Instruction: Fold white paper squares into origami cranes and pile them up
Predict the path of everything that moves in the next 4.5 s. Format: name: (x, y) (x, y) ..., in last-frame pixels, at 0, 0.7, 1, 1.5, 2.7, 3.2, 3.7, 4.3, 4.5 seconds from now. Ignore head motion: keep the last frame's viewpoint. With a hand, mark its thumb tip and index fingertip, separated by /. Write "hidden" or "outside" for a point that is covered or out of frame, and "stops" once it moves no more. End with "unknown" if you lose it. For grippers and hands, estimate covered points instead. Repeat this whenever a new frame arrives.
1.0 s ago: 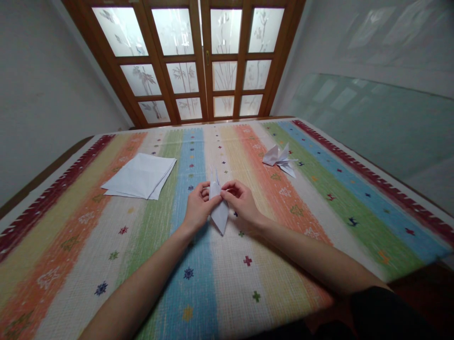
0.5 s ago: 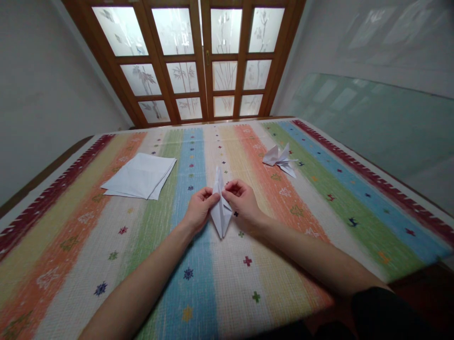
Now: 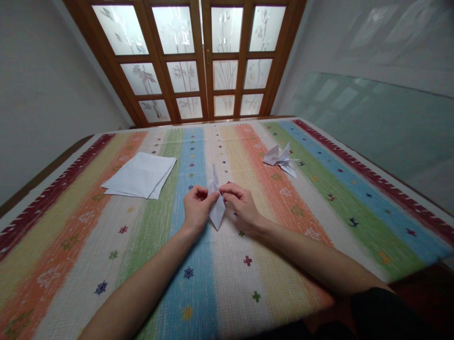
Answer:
white origami crane: (216, 204) (222, 200) (222, 200) (222, 201) (225, 211) (221, 203) (224, 203) (217, 204) (224, 205)
left hand: (219, 193)/(210, 196) (224, 199)/(218, 204) (226, 199)/(216, 198) (226, 200)/(223, 200) (231, 203)/(226, 200) (218, 193)/(218, 186) (222, 204)/(223, 200) (221, 201)/(219, 193) (219, 202)/(220, 196)
right hand: (222, 195)/(217, 195) (227, 187)/(230, 190) (227, 187)/(233, 180) (227, 185)/(227, 186) (225, 186)/(228, 190) (223, 190)/(224, 189) (228, 188)/(227, 186) (222, 200)/(223, 195) (224, 194)/(226, 194)

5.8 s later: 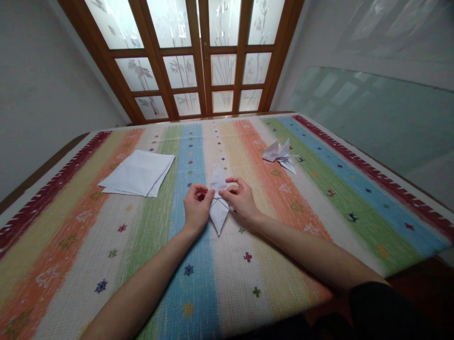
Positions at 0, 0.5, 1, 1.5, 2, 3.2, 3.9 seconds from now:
white origami crane: (219, 203) (204, 180) (217, 199) (217, 182) (218, 183) (212, 183) (217, 183)
left hand: (214, 190)/(208, 191) (216, 190)/(210, 187) (215, 188)/(209, 184) (213, 191)/(208, 174) (215, 191)/(213, 199) (217, 194)/(214, 191) (218, 193)/(205, 189)
right hand: (219, 191)/(226, 183) (220, 198)/(208, 191) (222, 197)/(217, 199) (223, 188)/(226, 193) (221, 191)/(223, 192) (215, 204)/(220, 190) (222, 192)/(229, 185)

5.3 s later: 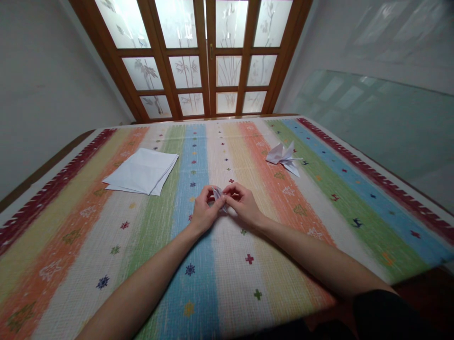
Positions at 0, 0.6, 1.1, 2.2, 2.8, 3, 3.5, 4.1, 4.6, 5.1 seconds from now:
white origami crane: (218, 196) (223, 208) (222, 207) (216, 200) (216, 202) (218, 202) (218, 204) (221, 189) (222, 195) (223, 196)
left hand: (227, 197)/(221, 193) (225, 196)/(225, 199) (226, 195)/(224, 201) (223, 195)/(222, 196) (214, 187)/(218, 193) (214, 187)/(217, 193) (220, 192)/(216, 193) (205, 182)/(199, 186) (227, 197)/(219, 201) (225, 199)/(223, 204)
right hand: (222, 196)/(224, 195) (227, 192)/(224, 187) (227, 193)/(227, 190) (226, 196)/(226, 198) (220, 202)/(224, 198) (223, 198)/(226, 195) (219, 200)/(220, 188) (234, 180)/(237, 179) (229, 190)/(230, 188) (228, 193)/(228, 191)

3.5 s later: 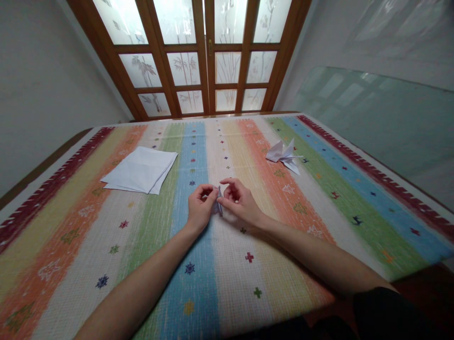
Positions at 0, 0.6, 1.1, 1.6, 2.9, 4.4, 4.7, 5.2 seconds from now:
white origami crane: (218, 203) (220, 188) (222, 193) (222, 194) (224, 185) (224, 185) (224, 185) (256, 153)
left hand: (219, 191)/(216, 192) (204, 181)/(198, 184) (226, 195)/(218, 200) (224, 198)/(222, 203) (208, 186)/(205, 190) (203, 181)/(200, 177) (198, 178)/(196, 178) (199, 180)/(197, 179)
right hand: (218, 199)/(219, 186) (234, 179)/(236, 177) (228, 188)/(230, 186) (227, 192)/(228, 190) (241, 175)/(244, 168) (238, 177)/(238, 177) (238, 177)/(237, 177) (262, 165)/(263, 165)

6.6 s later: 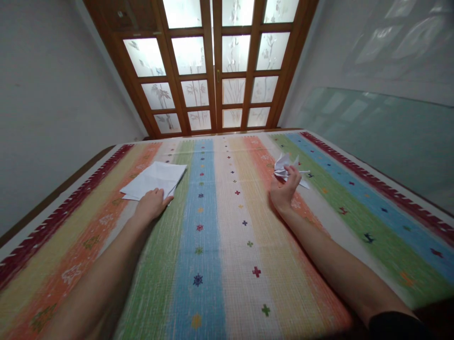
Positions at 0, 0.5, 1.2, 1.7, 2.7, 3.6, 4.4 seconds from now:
white paper square: (155, 179) (159, 180) (165, 177) (230, 205) (243, 193) (233, 203) (235, 202)
left hand: (171, 197)/(164, 197) (162, 202)/(163, 206) (160, 183)/(155, 186) (251, 239)/(244, 242) (220, 199)/(217, 193) (209, 217)/(220, 211) (225, 209)/(230, 193)
right hand: (276, 179)/(285, 165) (264, 196)/(262, 187) (266, 207)/(261, 201) (252, 225)/(239, 216) (271, 184)/(275, 168) (260, 251)/(243, 209) (250, 203)/(249, 183)

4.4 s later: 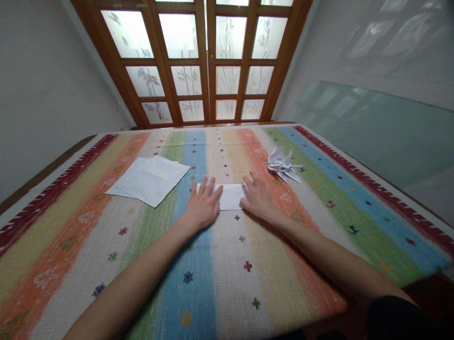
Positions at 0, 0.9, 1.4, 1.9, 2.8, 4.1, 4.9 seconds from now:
white paper square: (227, 196) (225, 196) (223, 195) (220, 195) (211, 195) (222, 206) (221, 202)
left hand: (217, 204)/(222, 187) (222, 211)/(221, 200) (223, 210)/(221, 213) (227, 214)/(223, 211) (217, 209)/(223, 201) (205, 201)/(200, 179) (217, 214)/(222, 197)
right hand: (242, 197)/(241, 177) (244, 207)/(242, 208) (241, 212)/(238, 210) (242, 209)/(241, 211) (233, 203)/(232, 198) (240, 215)/(231, 217) (233, 198)/(231, 190)

